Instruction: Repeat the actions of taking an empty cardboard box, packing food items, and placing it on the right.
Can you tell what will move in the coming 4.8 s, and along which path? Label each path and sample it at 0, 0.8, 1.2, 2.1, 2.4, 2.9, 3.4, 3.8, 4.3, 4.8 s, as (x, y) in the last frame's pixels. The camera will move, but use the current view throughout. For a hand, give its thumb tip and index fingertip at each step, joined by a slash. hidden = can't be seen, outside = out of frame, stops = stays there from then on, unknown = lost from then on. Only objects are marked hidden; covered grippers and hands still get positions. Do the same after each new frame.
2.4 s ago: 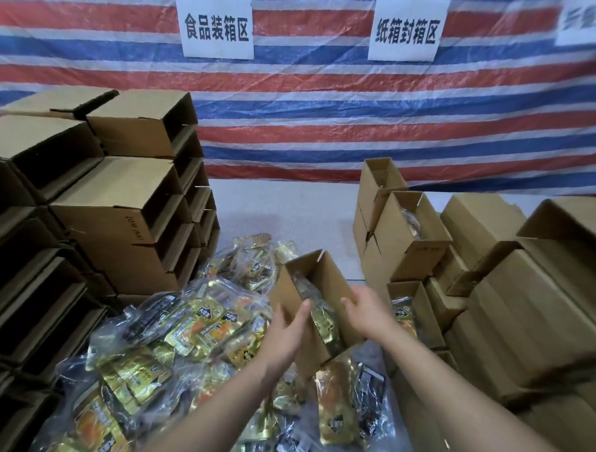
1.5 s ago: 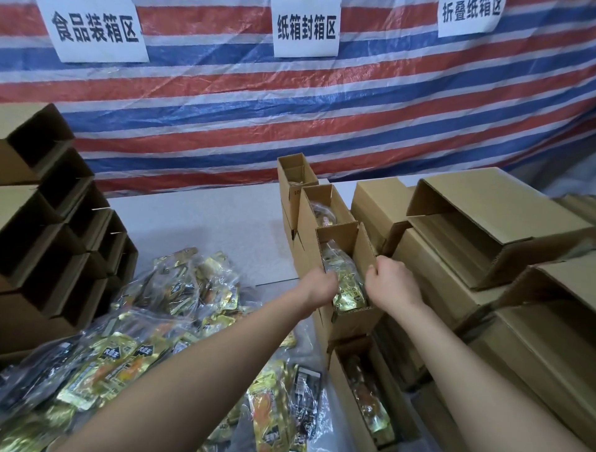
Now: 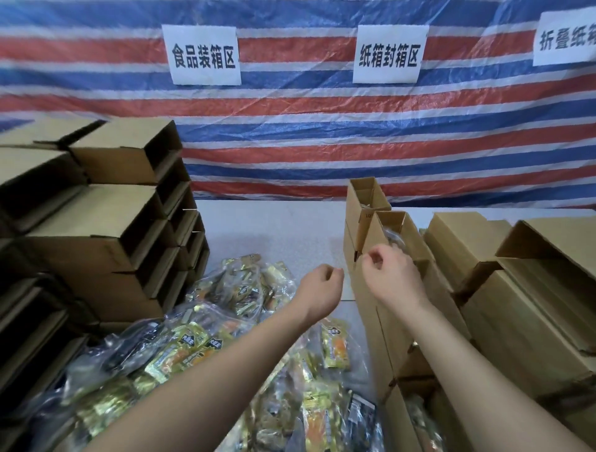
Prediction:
small cardboard box: hidden outside outside (238, 391) (257, 419) (262, 424) (245, 409) (252, 399) stops
left hand: (337, 264)/(337, 286) outside outside (234, 345)/(219, 347) (252, 375)/(240, 374) (256, 377)/(246, 374) (243, 371)/(226, 375) (235, 326)/(230, 348) (218, 355)/(209, 324) (216, 362)/(190, 319)
right hand: (365, 255)/(364, 259) (32, 214)/(37, 185) outside (273, 351)/(278, 353) (287, 381)/(290, 387) (288, 385)/(286, 383) (273, 374)/(276, 373) (268, 365)/(279, 350) (264, 330)/(274, 326) (257, 325)/(265, 325)

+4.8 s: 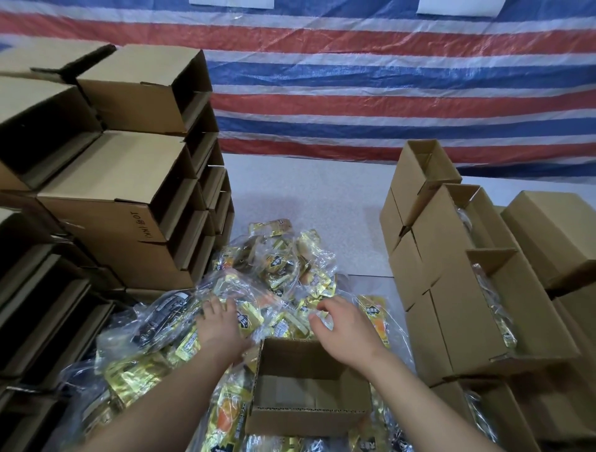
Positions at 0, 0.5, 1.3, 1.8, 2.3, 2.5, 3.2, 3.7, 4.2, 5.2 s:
clear bag of gold snack packets: (228, 322) (237, 306) (330, 209) (351, 295) (324, 326) (316, 360) (284, 398) (281, 397) (287, 395) (303, 397)
left hand: (255, 339)/(225, 292) (257, 313)/(237, 258) (361, 216)/(348, 169) (307, 278)/(318, 269) (304, 325)/(314, 305) (276, 337)/(293, 322) (275, 345)/(282, 352) (274, 347)/(282, 353) (277, 348)/(284, 355) (216, 313)/(206, 298)
right hand: (311, 312)/(316, 310) (313, 293)/(313, 298) (321, 243)/(329, 188) (376, 303)/(348, 263) (336, 348)/(306, 286) (329, 376)/(294, 330) (301, 405)/(271, 391) (283, 422)/(287, 427) (301, 387)/(309, 397) (313, 321)/(326, 344)

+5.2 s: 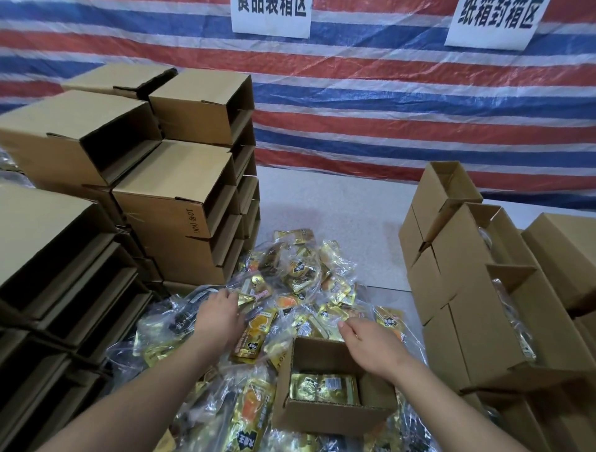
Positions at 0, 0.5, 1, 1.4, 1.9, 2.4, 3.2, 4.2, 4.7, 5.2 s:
clear bag of gold snack packets: (253, 336) (252, 339) (251, 342) (250, 345) (245, 333) (278, 245) (354, 208) (315, 388) (325, 387) (321, 385)
left hand: (246, 308)/(237, 294) (280, 366)/(271, 312) (259, 336)/(278, 298) (262, 338)/(254, 322) (250, 317)/(249, 317) (274, 244)/(281, 250) (322, 205)/(346, 208) (303, 336)/(307, 354) stops
right hand: (338, 320)/(349, 342) (329, 311)/(342, 333) (327, 313)/(339, 337) (325, 318)/(338, 340) (323, 314)/(333, 338) (298, 245)/(325, 231) (323, 223)/(341, 215) (335, 409)/(328, 389) (332, 374)/(336, 367) (321, 366)/(333, 386)

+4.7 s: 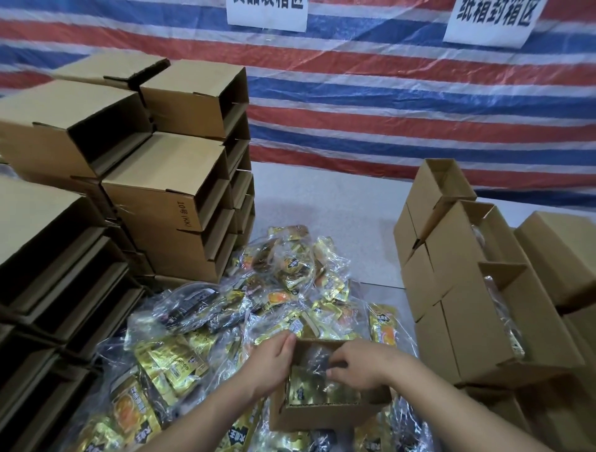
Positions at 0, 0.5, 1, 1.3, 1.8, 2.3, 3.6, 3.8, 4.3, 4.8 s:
small cardboard box: (328, 385) (324, 386) (326, 389) (329, 390) (326, 395) (348, 315) (502, 142) (492, 137) (481, 149) (475, 152)
clear bag of gold snack packets: (317, 382) (311, 380) (301, 387) (481, 132) stops
left hand: (296, 332)/(301, 349) (294, 334)/(299, 352) (296, 337)/(300, 354) (297, 335)/(300, 353) (296, 338)/(297, 356) (315, 227)/(316, 231) (495, 129)/(475, 132) (487, 121)/(466, 128) (475, 132)/(460, 139) (474, 128)/(456, 139)
right hand: (324, 370)/(329, 363) (313, 362)/(324, 382) (305, 372)/(306, 386) (338, 345)/(329, 349) (348, 363)/(351, 364) (390, 297)/(402, 312) (545, 132)/(533, 136) (530, 124)/(520, 123) (520, 130)/(510, 130) (517, 125)/(507, 134)

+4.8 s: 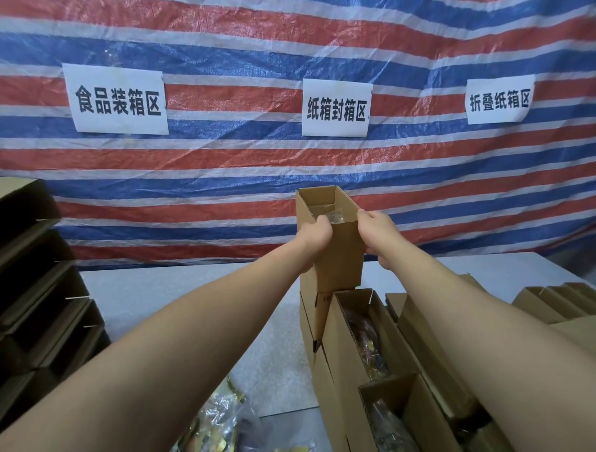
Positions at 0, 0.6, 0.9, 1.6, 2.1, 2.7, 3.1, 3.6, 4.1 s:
left hand: (320, 216)/(313, 226) (321, 214)/(309, 223) (318, 209)/(307, 225) (291, 204)/(288, 223) (189, 193)/(196, 214) outside outside outside outside
right hand: (359, 208)/(357, 215) (359, 210)/(354, 219) (354, 207)/(357, 216) (363, 200)/(369, 212) (299, 187)/(306, 188) outside outside outside outside

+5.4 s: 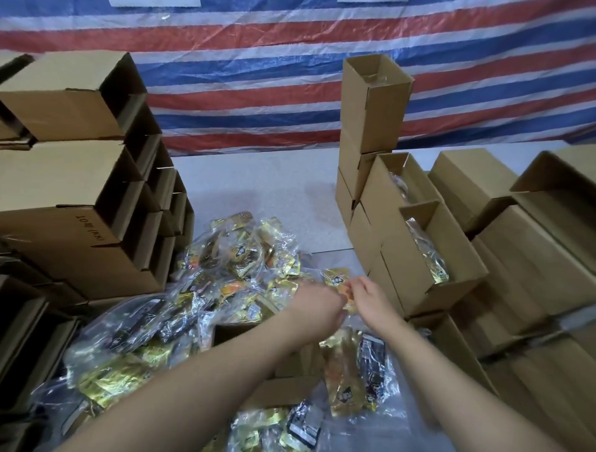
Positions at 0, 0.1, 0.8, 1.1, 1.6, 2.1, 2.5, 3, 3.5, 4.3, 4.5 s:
clear bag of gold snack packets: (343, 373) (343, 373) (337, 310) (334, 283) (330, 237) (295, 227) (280, 228) (283, 227) (291, 301) (245, 364) (243, 367)
left hand: (345, 306)/(333, 304) (362, 323)/(354, 315) unknown
right hand: (351, 280)/(345, 296) (356, 275)/(347, 288) (363, 270)/(350, 283) (359, 263)/(346, 279) (377, 205)/(376, 202) (311, 192)/(317, 186) (275, 212)/(300, 203) (257, 248)/(299, 206) (305, 322)/(271, 273) (252, 378)/(238, 371) (243, 387)/(235, 364)

